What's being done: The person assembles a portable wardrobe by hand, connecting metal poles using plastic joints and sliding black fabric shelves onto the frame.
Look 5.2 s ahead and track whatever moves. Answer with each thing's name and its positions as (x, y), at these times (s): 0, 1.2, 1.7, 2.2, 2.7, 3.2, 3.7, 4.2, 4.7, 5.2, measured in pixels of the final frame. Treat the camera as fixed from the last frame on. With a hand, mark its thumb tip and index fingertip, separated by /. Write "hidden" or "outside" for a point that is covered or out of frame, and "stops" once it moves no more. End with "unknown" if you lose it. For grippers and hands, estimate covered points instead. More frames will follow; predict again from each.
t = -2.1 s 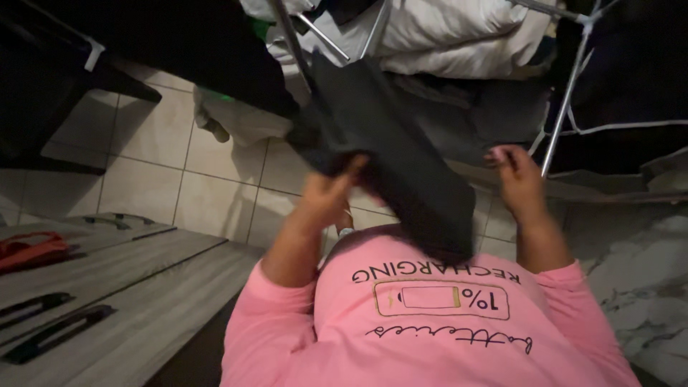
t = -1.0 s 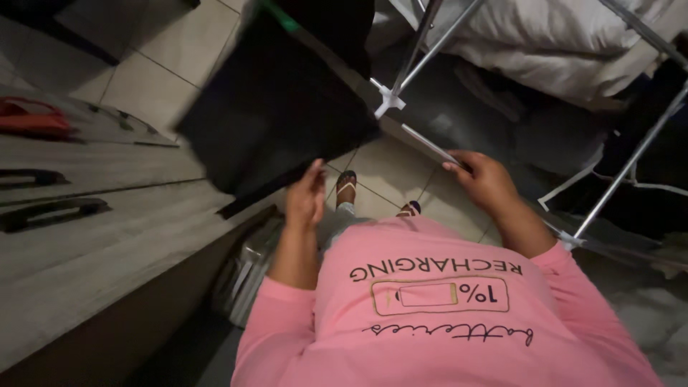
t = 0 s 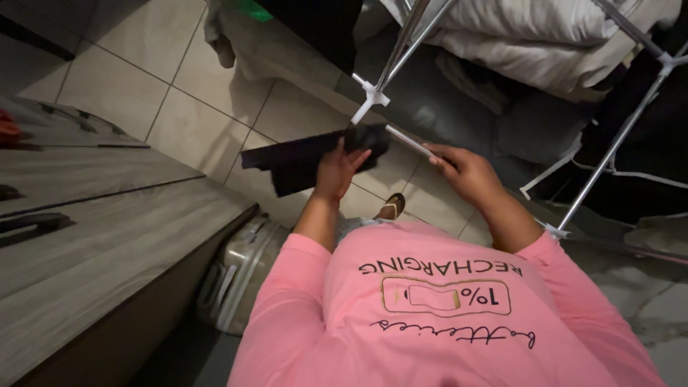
black fabric shelf: (312, 157) (333, 130) (333, 116) (363, 113) (436, 158) (527, 184) (551, 173) (544, 176) (549, 180) (557, 183)
metal pole: (468, 177) (467, 184) (477, 188) (481, 195) (475, 193) (501, 187) (515, 179) (522, 172) (533, 166) (536, 177)
white plastic joint: (372, 97) (372, 97) (372, 97) (372, 97) (372, 97) (372, 97) (372, 97) (372, 97) (397, 95) (397, 100)
left hand: (339, 143)/(353, 141) (345, 130)/(353, 126) (369, 126)/(373, 126) (397, 142)/(400, 132) (462, 193)/(468, 186) (412, 132)/(412, 125) (443, 126)/(442, 112) (398, 131)/(397, 129) (411, 107)/(412, 76) (410, 106)/(403, 89)
right hand: (431, 162)/(429, 146) (432, 168)/(428, 152) (434, 167)/(433, 154) (434, 174)/(442, 160) (486, 170)/(491, 186) (553, 237)/(557, 232) (516, 192)/(535, 172) (431, 125)/(436, 120) (434, 120)/(445, 123) (434, 123)/(446, 128)

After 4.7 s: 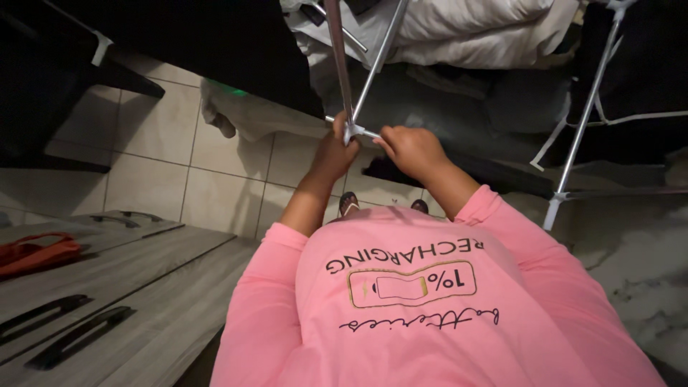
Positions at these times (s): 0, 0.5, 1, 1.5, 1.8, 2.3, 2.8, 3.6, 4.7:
black fabric shelf: (464, 174) (470, 175) (470, 174) (471, 177) (428, 221) stops
metal pole: (457, 163) (464, 172) (465, 173) (464, 176) (392, 175) stops
white plastic joint: (350, 129) (354, 133) (354, 132) (359, 135) (347, 141) (289, 150) (272, 162) (231, 211) (329, 190)
left hand: (358, 137)/(349, 111) (359, 136)/(349, 123) (362, 136)/(350, 124) (365, 139)/(355, 125) (354, 147)/(344, 121) (307, 135)/(282, 125) (283, 150)/(278, 147) (243, 207)/(236, 204) (317, 188)/(320, 168)
right hand: (376, 144)/(389, 143) (377, 146)/(392, 147) (376, 147)/(388, 147) (374, 145)/(384, 143) (442, 162)/(447, 138) (533, 208)/(523, 204) (467, 176)/(465, 178) (416, 160)/(421, 164) (411, 143)/(408, 137)

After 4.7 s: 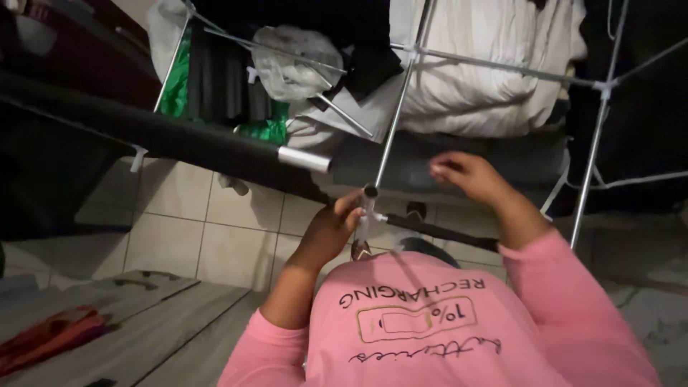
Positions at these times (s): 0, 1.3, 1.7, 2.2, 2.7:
metal pole: (507, 68) (576, 91) (586, 95) (588, 113) (569, 80)
left hand: (360, 213)/(359, 195) (457, 85)/(459, 54) (463, 95)/(466, 69) (459, 105)/(463, 74) (466, 95)/(452, 65)
right hand: (439, 169)/(433, 164) (470, 80)/(484, 83) (476, 84)/(489, 87) (475, 93)/(487, 96) (476, 85)/(488, 60)

